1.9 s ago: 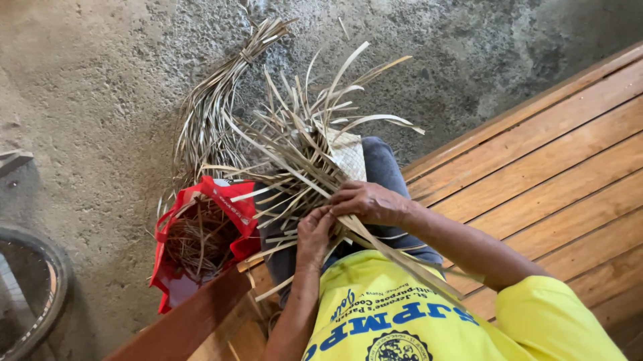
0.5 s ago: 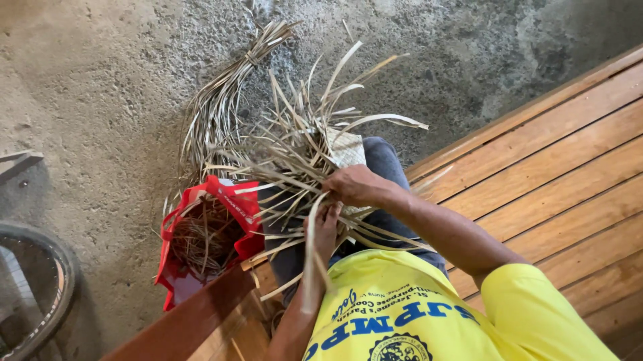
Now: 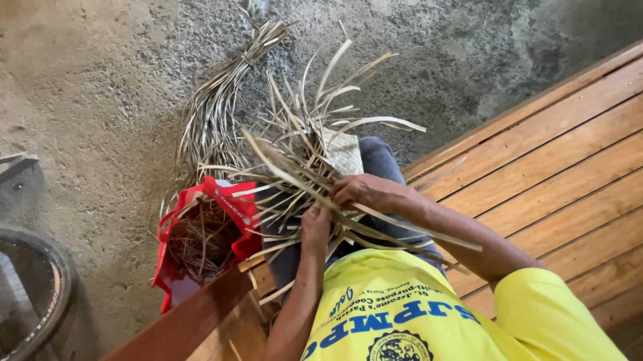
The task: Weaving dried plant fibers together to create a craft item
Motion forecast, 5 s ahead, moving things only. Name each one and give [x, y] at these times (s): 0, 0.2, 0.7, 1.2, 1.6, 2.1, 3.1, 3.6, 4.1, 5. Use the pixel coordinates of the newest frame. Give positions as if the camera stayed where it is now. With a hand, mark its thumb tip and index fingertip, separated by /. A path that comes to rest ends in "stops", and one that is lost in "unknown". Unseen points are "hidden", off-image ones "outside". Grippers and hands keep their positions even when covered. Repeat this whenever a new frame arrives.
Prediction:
partly woven dried-fiber basket: [323, 170] [322, 170] [323, 169] [321, 168] [322, 169] [323, 170] [324, 171] [328, 175] [333, 176] [338, 174]
left hand: [328, 201]/[331, 202] [329, 203]/[334, 205] [333, 203]/[333, 201] [330, 193]/[337, 201] [329, 196]/[333, 201] [337, 199]/[338, 200] [348, 198]/[335, 200] [340, 199]/[332, 203] [334, 204]/[334, 212] [354, 232]/[352, 228]
right hand: [336, 207]/[334, 209] [338, 200]/[332, 201] [330, 198]/[320, 198] [331, 192]/[332, 189] [337, 196]/[333, 194] [346, 197]/[343, 194] [346, 196]/[344, 191] [384, 143]/[378, 150] [334, 263]/[331, 262] [342, 202]/[357, 161]

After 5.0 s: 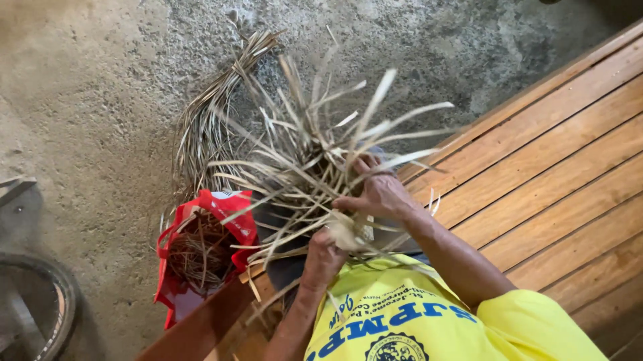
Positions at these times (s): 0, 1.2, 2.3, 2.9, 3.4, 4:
partly woven dried-fiber basket: [330, 180] [254, 59] [319, 178] [321, 183] [337, 187] [335, 182]
left hand: [349, 238]/[347, 234] [253, 145]/[255, 145] [320, 224]/[317, 221] [324, 223]/[323, 224] [342, 237]/[340, 236] [343, 237]/[338, 233]
right hand: [335, 209]/[347, 167] [296, 88]/[287, 60] [338, 189]/[348, 163] [350, 237]/[361, 230] [416, 244]/[419, 244] [345, 236]/[332, 233]

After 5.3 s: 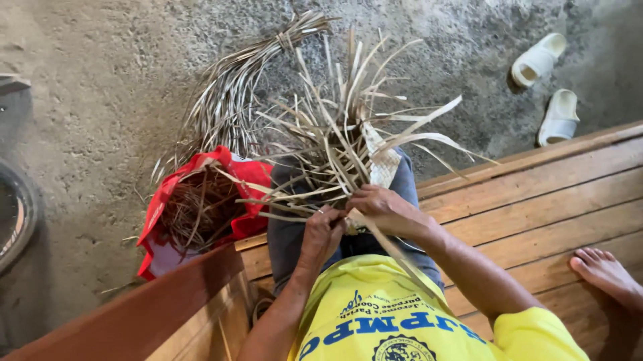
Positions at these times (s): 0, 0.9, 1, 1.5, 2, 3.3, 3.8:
left hand: [346, 223]/[349, 217] [346, 220]/[343, 212] [346, 220]/[344, 214] [344, 220]/[348, 212] [349, 218]/[350, 215] [348, 212]/[350, 210] [351, 203]/[353, 205]

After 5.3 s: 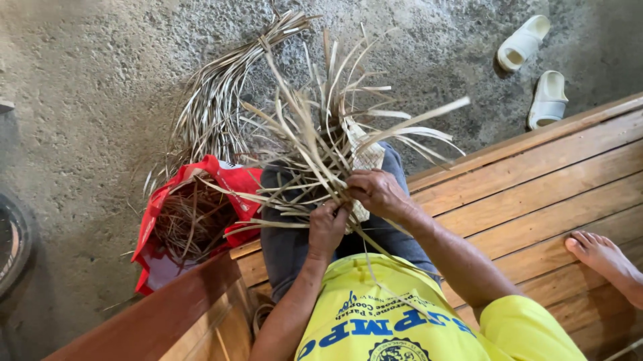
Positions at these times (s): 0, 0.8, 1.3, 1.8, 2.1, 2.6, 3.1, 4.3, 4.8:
left hand: [347, 204]/[348, 209] [349, 201]/[346, 205] [357, 209]/[350, 209] [350, 202]/[348, 205] [350, 203]/[348, 208] [348, 205]/[341, 201] [353, 202]/[341, 191] [335, 213]/[335, 210] [335, 212]/[336, 210]
right hand: [346, 194]/[348, 193] [393, 254]/[395, 253] [373, 216]/[371, 214] [357, 208]/[353, 202] [357, 209]/[350, 198] [357, 203]/[350, 193] [357, 200]/[358, 193] [345, 199]/[347, 200] [346, 201]/[348, 202]

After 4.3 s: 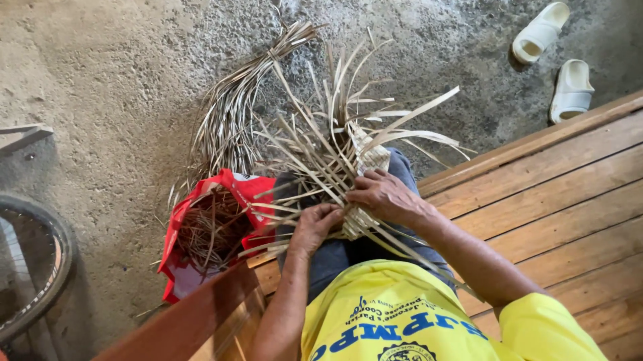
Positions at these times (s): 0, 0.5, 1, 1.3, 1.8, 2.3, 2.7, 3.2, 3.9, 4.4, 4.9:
right hand: [350, 202]/[352, 203] [351, 204]/[354, 205] [361, 210]/[347, 202] [352, 207]/[344, 206] [347, 211]/[353, 209] [361, 227]/[351, 221] [344, 214]/[342, 212] [348, 208]/[351, 203] [364, 217]/[351, 211] [353, 212]/[344, 213] [342, 201]/[344, 200]

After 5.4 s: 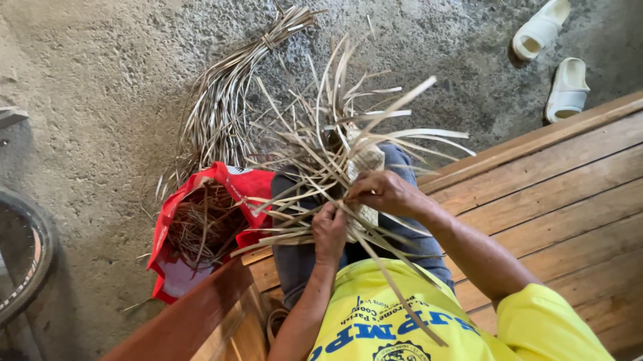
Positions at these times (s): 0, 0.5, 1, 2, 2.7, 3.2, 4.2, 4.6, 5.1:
left hand: [341, 207]/[345, 213] [353, 204]/[350, 208] [354, 204]/[349, 208] [353, 203]/[349, 209] [349, 202]/[349, 203] [274, 204]/[280, 201] [347, 218]/[346, 214] [351, 220]/[348, 215] [367, 231]/[353, 215]
right hand: [354, 200]/[350, 199] [369, 216]/[357, 212] [354, 200]/[357, 198] [360, 204]/[362, 199] [348, 203]/[348, 205] [360, 196]/[356, 194] [351, 202]/[359, 198] [333, 204]/[343, 202] [333, 180]/[340, 190]

